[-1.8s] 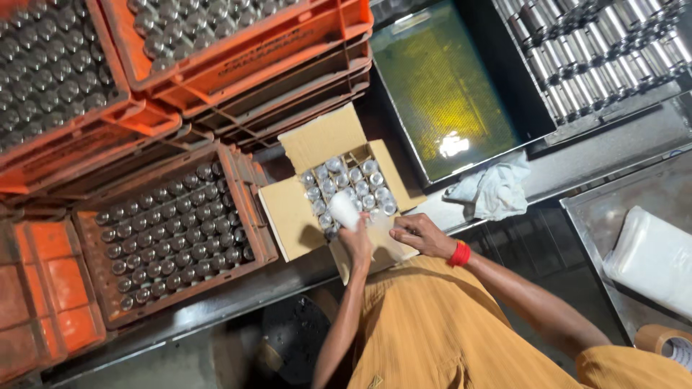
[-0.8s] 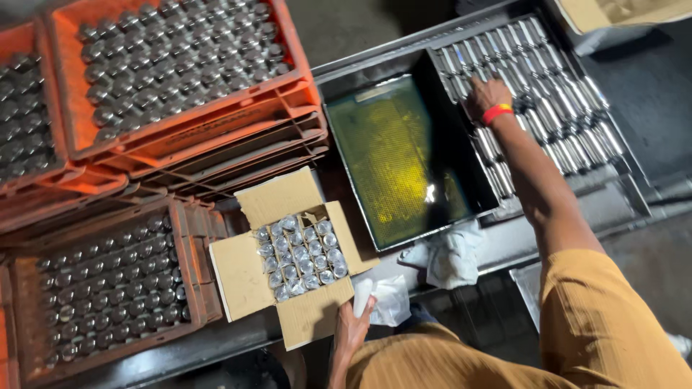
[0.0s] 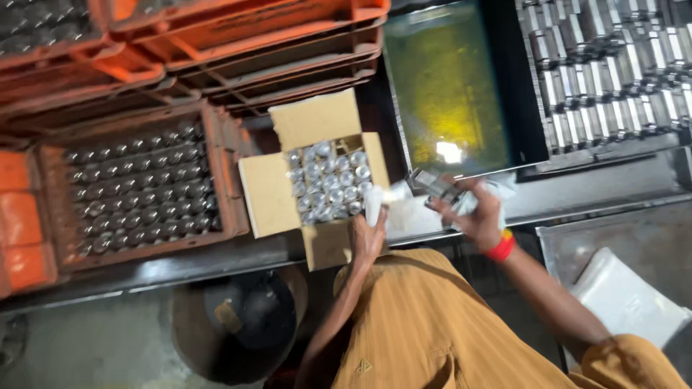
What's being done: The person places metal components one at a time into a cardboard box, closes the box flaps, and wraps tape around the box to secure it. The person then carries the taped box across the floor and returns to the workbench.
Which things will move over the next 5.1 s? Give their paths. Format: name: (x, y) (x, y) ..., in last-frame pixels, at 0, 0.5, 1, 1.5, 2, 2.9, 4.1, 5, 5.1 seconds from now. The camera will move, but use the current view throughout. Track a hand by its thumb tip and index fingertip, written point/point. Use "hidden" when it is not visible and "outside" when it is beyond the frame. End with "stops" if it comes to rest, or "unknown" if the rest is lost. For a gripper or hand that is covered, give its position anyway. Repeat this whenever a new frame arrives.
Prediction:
small bundle of white plastic sleeves: (373, 207) (330, 212) (290, 242) (296, 233) (328, 219) (367, 203) (374, 200) (313, 239) (309, 243)
shiny metal cylinder: (438, 188) (351, 216) (331, 148) (331, 145) (337, 146) stops
shiny metal cylinder: hidden hidden hidden hidden hidden hidden (397, 207) (366, 139) (365, 139)
clear plastic sleeve: (402, 211) (350, 213) (324, 142) (331, 145) (337, 146) stops
clear plastic sleeve: hidden hidden hidden hidden (348, 199) (389, 214) (390, 202) (366, 139) (365, 139)
left hand: (388, 209)/(381, 226) (347, 201)/(351, 197) (300, 221)/(301, 212) (303, 222)/(305, 213) (343, 216)/(340, 212) (380, 214)/(374, 203) (383, 201)/(385, 198) (334, 226)/(331, 233) (330, 227)/(327, 226)
right hand: (438, 202)/(457, 188) (374, 205)/(379, 187) (334, 145)/(337, 124) (335, 142)/(340, 137) (357, 212)/(357, 217) (427, 176)/(426, 170) (399, 220)/(401, 199) (375, 144)/(365, 129) (371, 147)/(360, 131)

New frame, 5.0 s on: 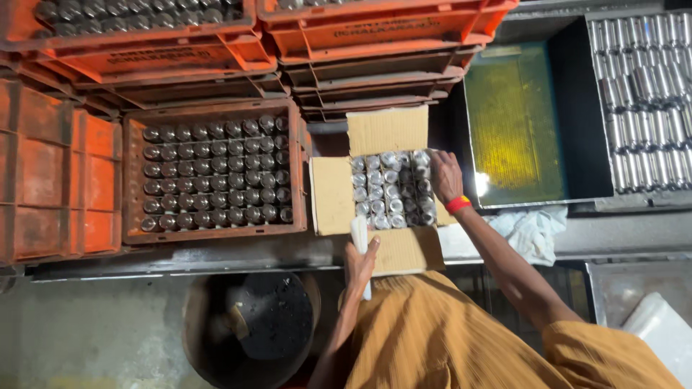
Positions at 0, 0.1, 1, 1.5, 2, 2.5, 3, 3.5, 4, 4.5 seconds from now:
cardboard box with white outside: (391, 191) (391, 191) (391, 191) (391, 191) (391, 191) (391, 191) (393, 193) (392, 213) stops
small bundle of white plastic sleeves: (361, 249) (358, 252) (385, 244) (340, 232) (286, 246) (285, 250) (279, 249) stops
left hand: (380, 238)/(374, 245) (378, 239)/(372, 238) (395, 239)/(398, 231) (338, 229)/(342, 216) (283, 225)/(280, 230) (276, 234)/(263, 240) (388, 252)/(389, 239) (376, 228)/(357, 196) (376, 256)/(376, 252) (378, 254)/(376, 249)
right hand: (431, 164)/(424, 149) (427, 167)/(418, 150) (409, 186)/(393, 179) (371, 235)/(366, 226) (382, 251)/(382, 230) (410, 277)/(413, 245) (419, 245)/(412, 234) (401, 178)/(395, 146) (377, 185)/(375, 144) (379, 196)/(367, 142)

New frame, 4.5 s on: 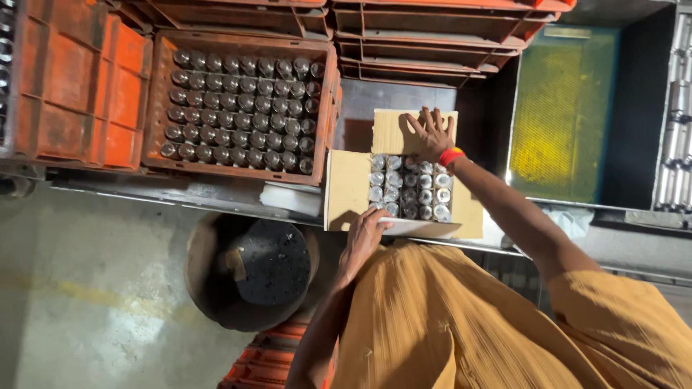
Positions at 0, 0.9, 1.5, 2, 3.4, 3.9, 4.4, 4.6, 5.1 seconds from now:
cardboard box with white outside: (411, 190) (412, 197) (412, 198) (407, 200) (390, 192) (388, 192) (401, 197) (404, 195) (411, 200)
roll of brown packing tape: hidden hidden outside outside outside outside (497, 261) (431, 205) (421, 189)
left hand: (390, 225)/(389, 220) (370, 173)/(371, 171) (420, 141)/(413, 129) (418, 139)/(422, 138) (416, 148)/(402, 148) (408, 139)/(395, 144) (421, 146)/(409, 152) (431, 150)/(415, 151) (413, 208)/(401, 184)
right hand: (402, 168)/(401, 109) (426, 204)/(417, 183) (467, 202)/(461, 218) (412, 193)/(420, 173) (535, 320)/(552, 325) outside (513, 271)/(502, 273) (433, 216)/(435, 212) (429, 187)/(428, 194)

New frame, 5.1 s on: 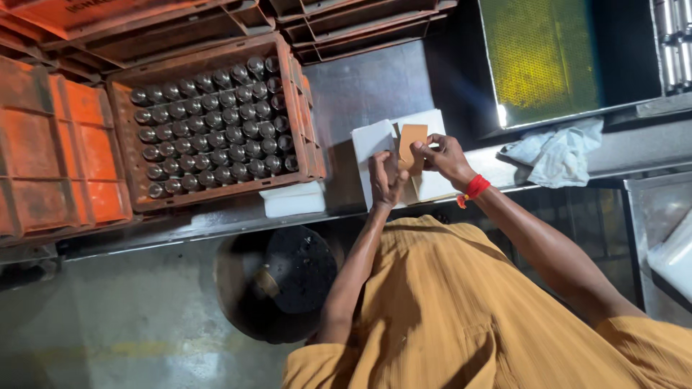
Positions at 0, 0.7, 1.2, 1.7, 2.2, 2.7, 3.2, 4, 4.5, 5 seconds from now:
roll of brown packing tape: (411, 148) (422, 160) (414, 155) (413, 154) (412, 153) (414, 167) (415, 166) (432, 154) (417, 175) (421, 172)
left hand: (408, 170)/(389, 150) (415, 167)/(396, 144) (432, 185)/(415, 162) (433, 175)/(418, 155) (433, 175)/(412, 159) (426, 175)/(414, 176) (432, 163)/(422, 166) (454, 174)/(447, 165) (431, 179)/(425, 175) (432, 180)/(427, 176)
right hand: (418, 144)/(420, 151) (451, 177)/(458, 177) (426, 173)/(428, 165) (420, 154)/(426, 142) (430, 151)/(428, 141) (406, 114)/(407, 111) (391, 94)/(391, 94) (439, 111)/(443, 107) (394, 107)/(396, 102) (400, 107)/(398, 103)

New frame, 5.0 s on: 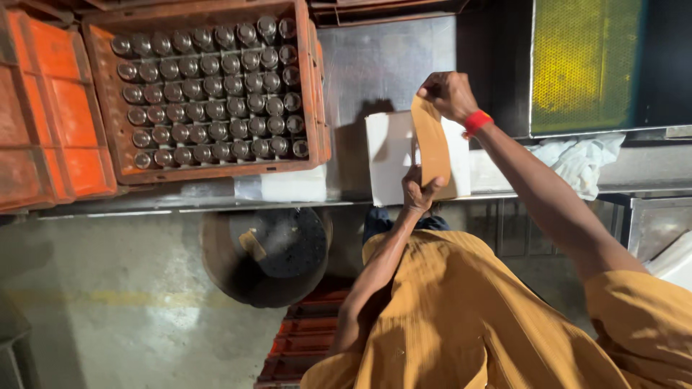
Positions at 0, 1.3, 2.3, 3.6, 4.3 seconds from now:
cardboard box with white outside: (417, 156) (417, 156) (417, 156) (407, 124) (407, 127)
roll of brown packing tape: (434, 164) (424, 156) (416, 140) (405, 196) (414, 189)
left hand: (444, 175)/(438, 168) (434, 166)/(427, 159) (423, 148)/(423, 148) (403, 172)/(411, 187) (409, 158)/(406, 176)
right hand: (422, 89)/(420, 85) (405, 89)/(403, 84) (439, 145)/(450, 124) (421, 114)/(426, 94) (418, 106)/(422, 82)

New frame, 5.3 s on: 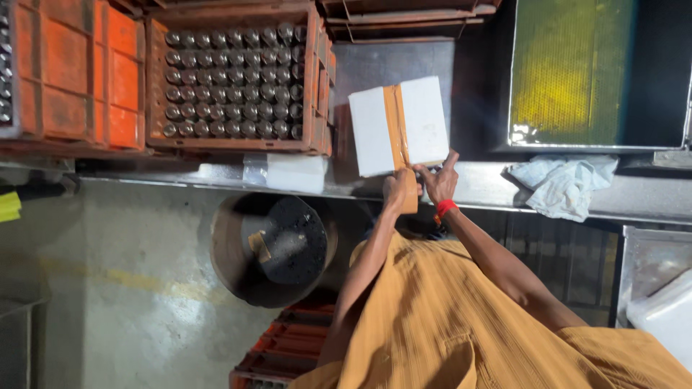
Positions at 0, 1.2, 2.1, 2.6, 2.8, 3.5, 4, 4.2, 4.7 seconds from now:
cardboard box with white outside: (399, 128) (396, 111) (398, 108) (398, 109) (398, 108) (398, 106) (397, 106) (392, 108) (392, 108)
roll of brown packing tape: (405, 191) (400, 182) (405, 178) (401, 180) (398, 177) (397, 171) (398, 171) (394, 172) (390, 170)
left hand: (406, 160)/(418, 172) (400, 147)/(410, 170) (400, 146)/(411, 168) (399, 145)/(405, 171) (400, 139)/(404, 164) (401, 140)/(406, 152) (399, 134)/(405, 147) stops
right hand: (410, 161)/(445, 145) (405, 134)/(444, 120) (407, 131)/(442, 119) (405, 132)/(444, 119) (405, 128)/(442, 117) (404, 126)/(444, 113) (404, 128)/(439, 111) (431, 159)/(442, 146) (527, 157)/(522, 150)

